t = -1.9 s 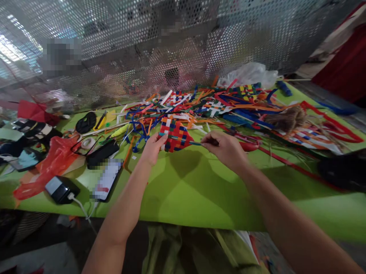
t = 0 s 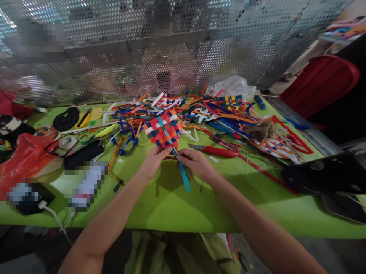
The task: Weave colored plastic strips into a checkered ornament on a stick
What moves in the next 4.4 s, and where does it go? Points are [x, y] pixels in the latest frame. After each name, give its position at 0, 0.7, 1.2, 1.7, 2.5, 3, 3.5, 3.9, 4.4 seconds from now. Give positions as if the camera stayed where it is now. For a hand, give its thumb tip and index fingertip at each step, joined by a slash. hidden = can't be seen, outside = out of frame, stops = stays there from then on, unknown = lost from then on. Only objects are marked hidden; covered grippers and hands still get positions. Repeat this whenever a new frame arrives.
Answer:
checkered woven ornament on a stick: [164, 130] [153, 134] [164, 137] [163, 140] [157, 135] [139, 128] [147, 133] [158, 137] [163, 137]
left hand: [173, 147]/[174, 149] [168, 143]/[167, 147] [178, 151]/[178, 152] [180, 156]/[176, 147] [176, 153]/[174, 150] [160, 139]/[159, 141] [166, 143]/[165, 145] [176, 150]/[171, 151] [180, 155]/[177, 150]
right hand: [175, 157]/[177, 162] [180, 159]/[171, 160] [185, 148]/[184, 150] [183, 148]/[185, 149] [172, 157]/[174, 163] [165, 167]/[163, 184] [178, 163]/[171, 161] [178, 160]/[173, 162] [182, 151]/[186, 154]

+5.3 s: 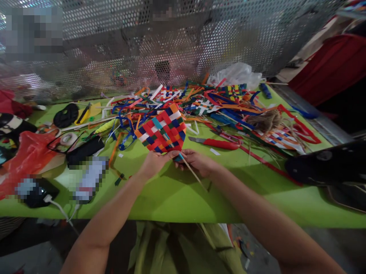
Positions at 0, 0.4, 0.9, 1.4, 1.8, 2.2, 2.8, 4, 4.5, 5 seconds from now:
checkered woven ornament on a stick: [162, 131] [152, 127] [159, 130] [162, 132] [163, 132] [160, 128] [156, 130] [157, 131] [160, 131] [162, 132]
left hand: [181, 154]/[181, 154] [171, 140]/[169, 141] [178, 145]/[173, 147] [179, 149]/[178, 142] [180, 151]/[181, 146] [178, 147]/[177, 145] [174, 142]/[171, 146] [166, 137]/[173, 141] unknown
right hand: [173, 158]/[176, 162] [181, 152]/[176, 147] [177, 151]/[175, 153] [182, 144]/[187, 148] [179, 149]/[184, 151] [175, 151]/[177, 155] [176, 155]/[171, 153] [179, 146]/[184, 151] [180, 150]/[185, 154] [182, 152]/[186, 155]

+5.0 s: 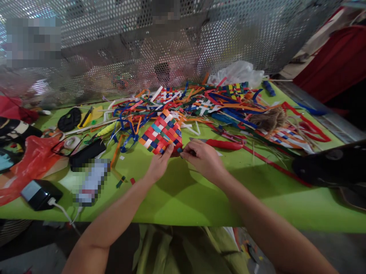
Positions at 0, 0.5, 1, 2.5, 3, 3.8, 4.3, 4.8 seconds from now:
checkered woven ornament on a stick: [162, 133] [164, 135] [153, 133] [161, 136] [161, 134] [168, 140] [171, 141] [171, 142]
right hand: [183, 153]/[187, 156] [183, 150]/[187, 155] [181, 148]/[183, 150] [183, 146]/[183, 150] [180, 149]/[176, 140] [182, 152]/[180, 150] [181, 153]/[184, 153] [183, 146]/[187, 150]

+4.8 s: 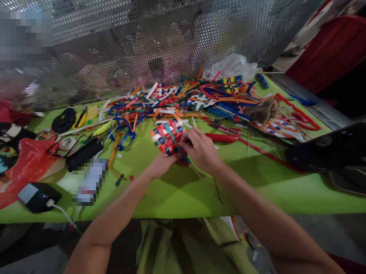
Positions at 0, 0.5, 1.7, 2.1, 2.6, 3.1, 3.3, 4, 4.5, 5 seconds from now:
checkered woven ornament on a stick: [168, 137] [154, 130] [154, 108] [151, 118] [164, 120] [160, 115] [183, 118] [188, 123] [171, 118] [157, 109]
left hand: [186, 154]/[188, 156] [172, 139]/[172, 141] [145, 125]/[140, 121] [141, 123]/[143, 122] [170, 139]/[173, 136] [166, 135]/[172, 139] [173, 142]/[178, 146] [173, 144]/[176, 151] [165, 137]/[169, 142] [156, 131]/[161, 137]
right hand: [180, 140]/[184, 144] [177, 142]/[182, 143] [181, 137]/[184, 140] [175, 142]/[180, 143] [179, 137]/[182, 142] [179, 139]/[179, 138] [181, 138]/[179, 133] [178, 142]/[180, 146] [203, 123]/[203, 122] [221, 125]/[216, 124]

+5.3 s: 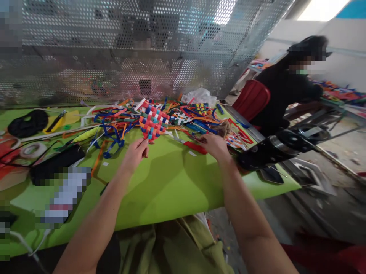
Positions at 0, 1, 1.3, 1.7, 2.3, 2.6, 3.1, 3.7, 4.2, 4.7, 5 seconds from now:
checkered woven ornament on a stick: [153, 120] [159, 124] [163, 126] [165, 129] [169, 130] [168, 129] [169, 130] [171, 130] [160, 126] [165, 131] [160, 136]
small thread snips: [197, 138] [175, 127] [173, 136] hidden hidden hidden hidden hidden [182, 133] [181, 136] [179, 139]
left hand: [150, 139]/[153, 144] [152, 141]/[152, 145] [155, 143]/[154, 148] [157, 145]/[155, 149] [159, 146]/[157, 152] [159, 146]/[156, 151] [159, 148]/[157, 152] [160, 147]/[157, 152] [156, 142]/[154, 145] [159, 143]/[158, 144] [150, 137]/[149, 140]
right hand: [201, 143]/[199, 140] [179, 132]/[179, 136] [173, 139]/[170, 138] [169, 144]/[171, 142] [166, 147]/[171, 144] [166, 147]/[171, 143] [165, 148]/[170, 145] [166, 145]/[170, 146] [175, 136]/[180, 140] [171, 139]/[173, 141] [168, 142]/[170, 143]

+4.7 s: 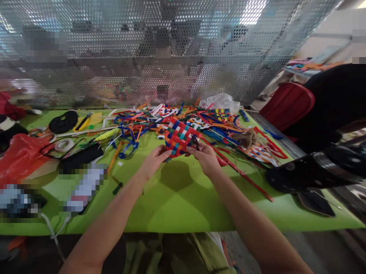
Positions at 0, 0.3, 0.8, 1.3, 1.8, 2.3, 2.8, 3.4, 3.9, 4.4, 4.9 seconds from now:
checkered woven ornament on a stick: [180, 138] [174, 142] [174, 142] [174, 144] [172, 143] [174, 143] [174, 144] [173, 142] [176, 143] [177, 144] [175, 150]
small thread snips: [196, 144] [194, 148] [194, 146] [198, 143] [193, 146] [191, 150] [194, 148] [193, 147] [198, 143] [203, 142] [200, 144]
left hand: [172, 150]/[171, 150] [164, 143]/[162, 145] [162, 143]/[160, 147] [162, 142]/[160, 146] [160, 141]/[158, 146] [162, 141]/[161, 145] [163, 142]/[162, 145] [161, 141]/[158, 145] [162, 142]/[159, 147] stops
right hand: [185, 146]/[187, 149] [182, 149]/[184, 151] [184, 149]/[185, 152] [188, 145]/[190, 147] [183, 150]/[185, 151] [180, 151]/[181, 150] [181, 151]/[181, 150] [182, 151]/[184, 149] [184, 150]/[186, 151] [190, 144]/[194, 147] [188, 146]/[192, 148]

